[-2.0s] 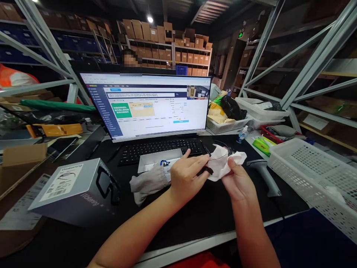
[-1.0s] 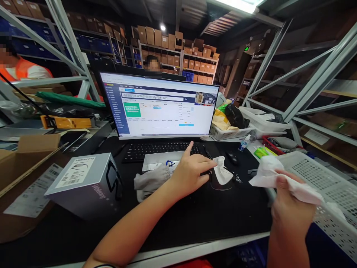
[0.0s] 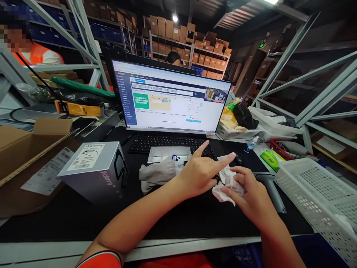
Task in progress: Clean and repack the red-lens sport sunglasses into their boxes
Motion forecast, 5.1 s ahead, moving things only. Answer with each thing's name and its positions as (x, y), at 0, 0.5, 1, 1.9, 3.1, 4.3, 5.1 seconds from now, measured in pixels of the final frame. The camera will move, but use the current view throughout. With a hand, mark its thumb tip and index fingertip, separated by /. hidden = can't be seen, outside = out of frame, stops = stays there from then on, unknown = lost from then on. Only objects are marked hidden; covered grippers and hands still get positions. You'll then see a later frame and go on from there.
black-framed sport glasses: (219, 177) (220, 176) (220, 174) (227, 154) (226, 161) (229, 159) (230, 171)
crumpled white cleaning wipe: (228, 188) (220, 191) (227, 187) (229, 171) (226, 177) (243, 162) (302, 196)
left hand: (214, 174)/(235, 155) (219, 177)/(240, 163) unknown
right hand: (225, 187)/(228, 172) (219, 180)/(230, 189) (226, 190)/(244, 197) (226, 174)/(238, 191) (222, 177)/(230, 195) (246, 161)/(245, 173) (297, 193)/(305, 216)

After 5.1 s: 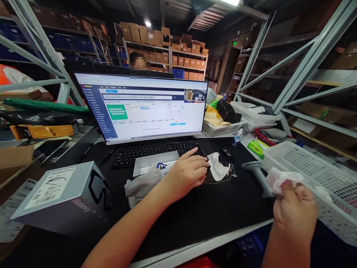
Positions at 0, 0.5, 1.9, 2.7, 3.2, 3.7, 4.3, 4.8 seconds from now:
black-framed sport glasses: (215, 170) (217, 179) (214, 180) (211, 177) (208, 178) (201, 153) (192, 147) (191, 149)
crumpled white cleaning wipe: (282, 180) (223, 175) (220, 189) (217, 188) (219, 189) (240, 131) (199, 132) (198, 139)
left hand: (205, 173)/(207, 175) (209, 180)/(207, 184) (214, 184)/(212, 186) (210, 182)/(207, 186) (206, 177)/(203, 182) (191, 163)/(188, 164) (189, 157)/(187, 157) (193, 156)/(189, 156)
right hand: (277, 178)/(287, 198) (218, 176)/(233, 178) (221, 186)/(228, 191) (215, 183)/(226, 188) (212, 176)/(222, 180) (238, 123)/(246, 126) (206, 151)/(197, 133) (201, 150)/(193, 139)

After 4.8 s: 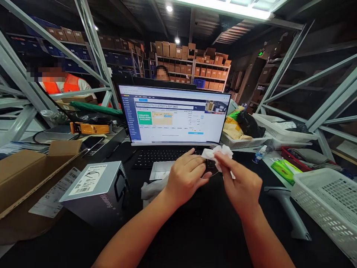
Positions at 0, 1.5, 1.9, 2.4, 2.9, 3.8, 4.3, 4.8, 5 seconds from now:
black-framed sport glasses: (211, 164) (205, 157) (206, 156) (210, 160) (212, 160) (215, 158) (216, 161) stops
crumpled white cleaning wipe: (219, 154) (209, 152) (211, 161) (212, 161) (215, 164) (226, 155) (225, 159) (221, 160) (223, 158)
left hand: (211, 172)/(207, 171) (213, 170)/(203, 167) (212, 170)/(204, 174) (216, 175)/(207, 178) (218, 178)/(210, 180) stops
right hand: (221, 167)/(214, 154) (214, 161)/(217, 156) (211, 168)/(215, 165) (209, 168)/(213, 162) (217, 169)/(220, 162) (228, 162)/(227, 152) (227, 166)/(229, 158) (222, 167)/(225, 159) (223, 165)/(225, 159)

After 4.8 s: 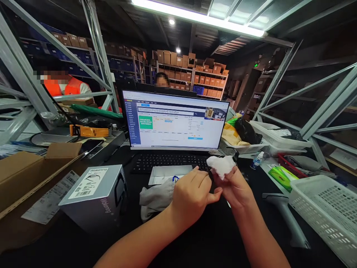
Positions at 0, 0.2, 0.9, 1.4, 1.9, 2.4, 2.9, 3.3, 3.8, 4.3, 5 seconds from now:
black-framed sport glasses: (215, 167) (216, 166) (216, 166) (211, 168) (216, 172) (215, 164) (223, 172) (225, 162) (225, 163) (219, 167) (214, 160)
crumpled white cleaning wipe: (221, 165) (224, 162) (228, 156) (234, 158) (247, 166) (214, 174) (238, 160) (221, 170) (216, 169) (261, 155) (216, 173)
left hand: (219, 183)/(210, 187) (219, 182)/(209, 187) (221, 185)/(212, 186) (214, 180)/(208, 177) (216, 183)/(212, 180) (207, 179)/(209, 177) (222, 189)/(219, 188) (221, 187)/(218, 183) (217, 184)/(216, 179) (215, 180)/(213, 176) (217, 181)/(210, 179)
right hand: (223, 171)/(226, 164) (224, 169)/(226, 164) (232, 163)/(234, 161) (235, 162)/(239, 159) (248, 174)/(250, 167) (211, 191)/(204, 184) (240, 169)/(236, 166) (227, 180)/(217, 177) (221, 180)/(212, 175) (266, 154)/(267, 151) (218, 179)/(216, 167)

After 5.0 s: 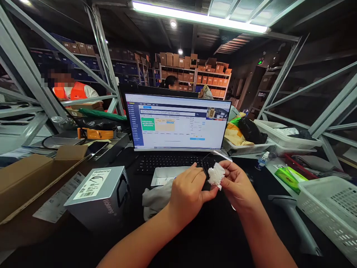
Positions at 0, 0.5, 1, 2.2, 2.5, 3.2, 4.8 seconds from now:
black-framed sport glasses: (214, 162) (216, 162) (218, 165) (205, 165) (213, 168) (209, 180) (212, 172)
crumpled white cleaning wipe: (216, 175) (218, 170) (223, 162) (221, 166) (239, 167) (239, 158) hidden
left hand: (218, 183)/(210, 181) (217, 181)/(210, 184) (219, 183)/(213, 185) (196, 155)/(204, 162) (197, 185)/(195, 168) (195, 176)/(202, 166) (198, 170)/(199, 160)
right hand: (218, 181)/(217, 169) (222, 170)/(225, 167) (225, 163)/(226, 162) (220, 175)/(219, 164) (240, 176)/(245, 168) (243, 166)/(243, 162) unknown

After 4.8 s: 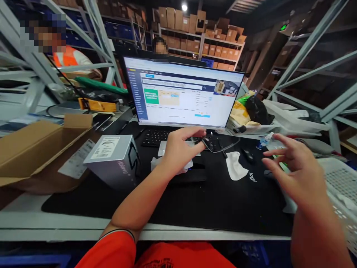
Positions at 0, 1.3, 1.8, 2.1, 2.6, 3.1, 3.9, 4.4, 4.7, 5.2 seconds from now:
black-framed sport glasses: (219, 143) (212, 140) (211, 137) (240, 124) (222, 135) (208, 155) (206, 179) (199, 194) (195, 194) (188, 198)
grey cloth drawstring pouch: (165, 165) (165, 165) (165, 165) (165, 165) (167, 173) (168, 179) (167, 181) (158, 184) (154, 187) (163, 194)
left hand: (205, 140)/(206, 131) (207, 132)/(209, 137) (202, 138)/(198, 136) (196, 147)/(193, 145) (176, 174)/(174, 175) (168, 174)/(168, 175) (172, 172)/(171, 179) (176, 177)/(172, 189) (176, 175)/(171, 186) (173, 177)/(178, 177)

